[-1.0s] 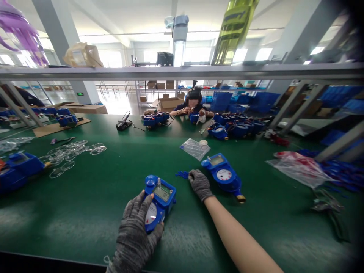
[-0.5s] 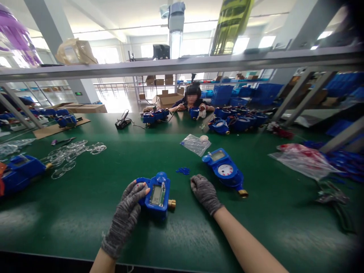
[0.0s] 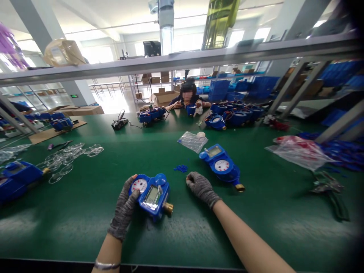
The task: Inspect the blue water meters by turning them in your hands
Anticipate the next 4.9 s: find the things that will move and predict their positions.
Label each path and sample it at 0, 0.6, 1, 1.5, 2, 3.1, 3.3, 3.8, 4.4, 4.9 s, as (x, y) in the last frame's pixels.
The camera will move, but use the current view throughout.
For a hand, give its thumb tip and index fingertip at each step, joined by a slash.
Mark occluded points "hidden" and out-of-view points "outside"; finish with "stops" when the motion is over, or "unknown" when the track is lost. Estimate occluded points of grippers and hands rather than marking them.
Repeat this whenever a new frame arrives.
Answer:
blue water meter with brass fittings: (149, 194) (149, 194) (147, 197) (149, 195) (147, 196) (5, 188) stops
blue water meter with brass fittings: (221, 165) (221, 165) (221, 165) (221, 165) (221, 165) (165, 211) stops
left hand: (139, 188)/(136, 177) (141, 186)/(141, 177) (141, 185)/(141, 178) (141, 185)/(142, 178) (140, 209)/(132, 190) (83, 180)/(89, 176) (78, 178)/(89, 172) (121, 186)/(121, 179) (154, 209)/(141, 188) (155, 209)/(142, 190)
right hand: (188, 182)/(187, 181) (173, 190)/(171, 191) (170, 191)/(169, 190) (169, 192)/(167, 187) (190, 163)/(192, 151) (182, 198)/(179, 186) (194, 170)/(192, 167) (189, 166)/(189, 167) (179, 204)/(177, 207) (179, 219)/(176, 215)

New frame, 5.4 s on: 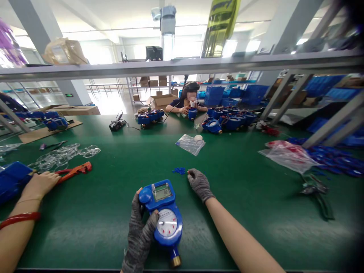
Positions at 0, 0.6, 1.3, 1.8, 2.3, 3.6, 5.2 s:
left hand: (155, 209)/(141, 191) (156, 210)/(141, 191) (146, 203)/(142, 191) stops
right hand: (189, 175)/(187, 173) (189, 176)/(188, 177) (184, 179)/(184, 182) (152, 217)/(144, 211) (152, 217)/(147, 210) (151, 213)/(151, 210) (187, 172)/(187, 172)

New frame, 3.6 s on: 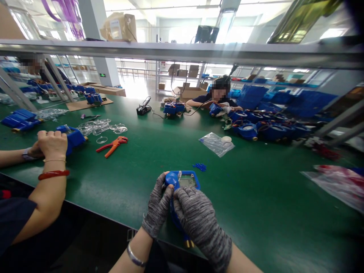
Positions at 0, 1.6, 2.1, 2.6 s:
blue water meter with brass fittings: (182, 199) hidden hidden (190, 191)
right hand: (177, 196)/(175, 193) (210, 170)/(209, 170) (213, 184)/(212, 181) (216, 192)/(214, 190)

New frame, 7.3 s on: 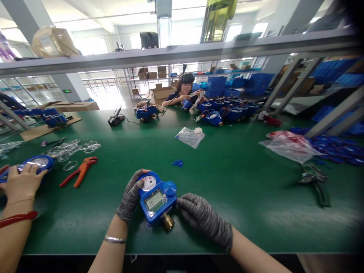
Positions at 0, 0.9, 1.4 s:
blue water meter with brass fittings: (156, 198) (156, 197) (155, 206)
left hand: (143, 181)/(146, 173) (142, 183)/(145, 175) (142, 231)/(134, 193)
right hand: (182, 208)/(175, 204) (173, 197)/(167, 191) (175, 185)/(172, 184)

